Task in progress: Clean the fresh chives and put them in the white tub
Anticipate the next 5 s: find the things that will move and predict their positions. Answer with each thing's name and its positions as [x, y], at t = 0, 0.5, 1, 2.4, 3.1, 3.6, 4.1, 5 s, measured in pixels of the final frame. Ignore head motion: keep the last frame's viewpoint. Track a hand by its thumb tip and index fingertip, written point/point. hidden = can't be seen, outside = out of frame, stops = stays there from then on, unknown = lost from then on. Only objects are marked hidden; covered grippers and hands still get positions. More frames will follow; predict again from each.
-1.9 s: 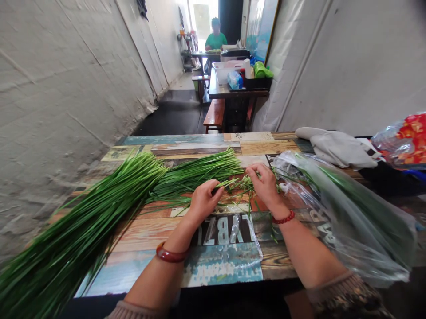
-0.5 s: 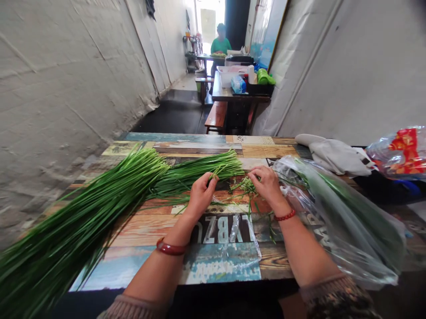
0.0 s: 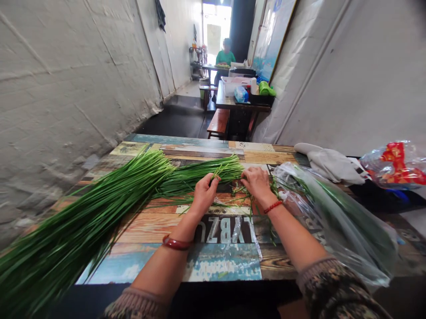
small bunch of green chives: [209, 183] [209, 183] [211, 182] [218, 185] [220, 189] [216, 185] [219, 188] [220, 190]
left hand: [217, 178]/[220, 182] [219, 179]/[221, 183] [219, 178]/[221, 182] [226, 184]/[231, 177] [226, 193]/[233, 190] [224, 184]/[230, 177] [230, 188]/[230, 194] [229, 191]/[227, 196]
right hand: [242, 180]/[243, 179] [246, 178]/[245, 179] [248, 175]/[247, 177] [253, 175]/[247, 177] [247, 180]/[240, 178] [245, 176]/[242, 177] [235, 187]/[233, 178] [239, 188]/[236, 171]

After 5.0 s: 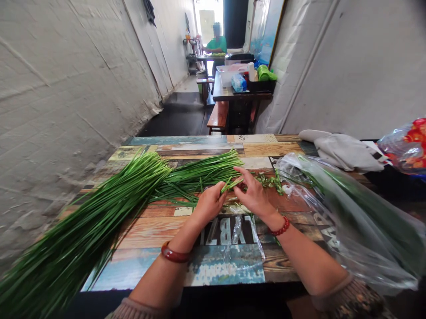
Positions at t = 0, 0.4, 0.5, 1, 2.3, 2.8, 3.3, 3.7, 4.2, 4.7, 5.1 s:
small bunch of green chives: [217, 191] [217, 191] [217, 191] [214, 191] [207, 183] [208, 185] [214, 189] stops
left hand: [227, 191]/[225, 196] [228, 191]/[226, 196] [227, 190]/[225, 196] [225, 190]/[223, 195] [216, 179]/[218, 184] [218, 181]/[223, 180] [226, 186]/[225, 193] [226, 190]/[224, 195] [223, 189]/[221, 194] [223, 191]/[223, 194] [223, 188]/[220, 194]
right hand: [237, 187]/[233, 169] [239, 185]/[229, 174] [243, 182]/[234, 171] [239, 187]/[238, 188] [245, 179]/[244, 181] [240, 182]/[238, 184] [234, 185]/[232, 183] [238, 187]/[232, 180] [248, 178]/[246, 183] [239, 183]/[238, 181] [235, 184]/[236, 187]

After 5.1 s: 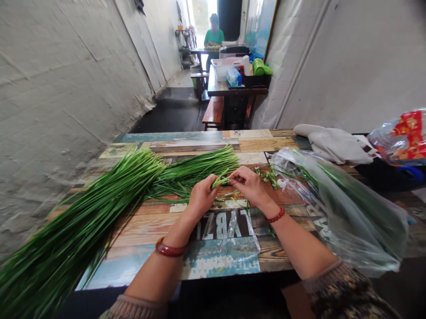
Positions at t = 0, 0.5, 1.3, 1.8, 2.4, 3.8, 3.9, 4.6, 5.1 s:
small bunch of green chives: [210, 185] [209, 185] [209, 185] [203, 180] [199, 189] [195, 218] [193, 220] [193, 221] [193, 180]
left hand: [218, 184]/[215, 190] [218, 184]/[215, 190] [219, 182]/[217, 188] [215, 177]/[214, 182] [205, 188]/[206, 189] [206, 206]/[206, 207] [206, 206]/[206, 208] [207, 208]/[207, 211] [205, 167]/[210, 171]
right hand: [230, 180]/[231, 183] [243, 167]/[242, 170] [246, 165]/[244, 168] [238, 176]/[241, 179] [209, 226]/[204, 218] [257, 178]/[258, 181] [260, 174]/[260, 177] [238, 165]/[236, 164] [242, 168]/[241, 168]

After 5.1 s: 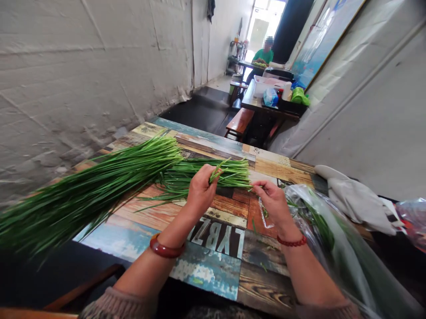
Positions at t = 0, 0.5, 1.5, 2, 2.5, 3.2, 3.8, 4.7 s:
small bunch of green chives: [205, 182] [217, 196] [213, 194] [213, 195] [214, 196] [212, 193] [214, 197] [205, 198]
left hand: [221, 174]/[223, 179] [230, 199]/[233, 202] [226, 195]/[227, 196] [229, 199]/[227, 204] [229, 199]/[228, 204] [229, 196]/[224, 202] [227, 201]/[224, 206] [224, 202]/[223, 204]
right hand: [253, 186]/[251, 185] [245, 198]/[246, 192] [233, 213]/[238, 215] [232, 213]/[236, 212] [235, 210]/[238, 209] [258, 191]/[255, 194] [246, 196]/[244, 186] [268, 202]/[252, 178]

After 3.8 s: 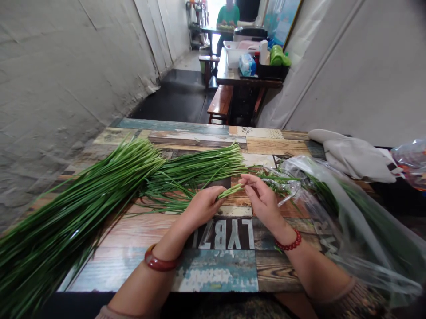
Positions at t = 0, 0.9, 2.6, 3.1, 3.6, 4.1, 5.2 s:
small bunch of green chives: [210, 198] [201, 200] [211, 185] [220, 189] [210, 210] [77, 193] hidden
left hand: [226, 198]/[224, 204] [222, 198]/[222, 200] [175, 195]/[183, 173] [157, 165]/[155, 135] [226, 205]/[228, 201] [106, 174]/[104, 167] [217, 181]/[219, 176]
right hand: [245, 188]/[240, 177] [271, 191]/[247, 166] [279, 171]/[266, 177] [272, 172]/[262, 178] [258, 184]/[243, 192] [231, 206]/[224, 201] [230, 197]/[225, 200]

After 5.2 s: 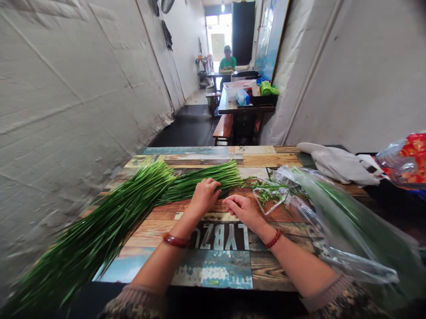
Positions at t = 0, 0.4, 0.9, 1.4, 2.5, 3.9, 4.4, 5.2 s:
few green chive stalks: hidden hidden [214, 186] [218, 192] [214, 196] [200, 214] [151, 278] [138, 213]
left hand: [218, 191]/[219, 187] [223, 188]/[222, 190] [220, 189]/[223, 191] [229, 194]/[233, 188] [229, 193]/[230, 197] [217, 210]/[217, 212] [175, 269]/[179, 268] [149, 210]/[155, 215]
right hand: [226, 202]/[223, 205] [227, 199]/[225, 204] [243, 185]/[241, 183] [244, 186]/[247, 182] [252, 181]/[251, 185] [230, 203]/[228, 203] [191, 262]/[194, 263] [233, 189]/[235, 194]

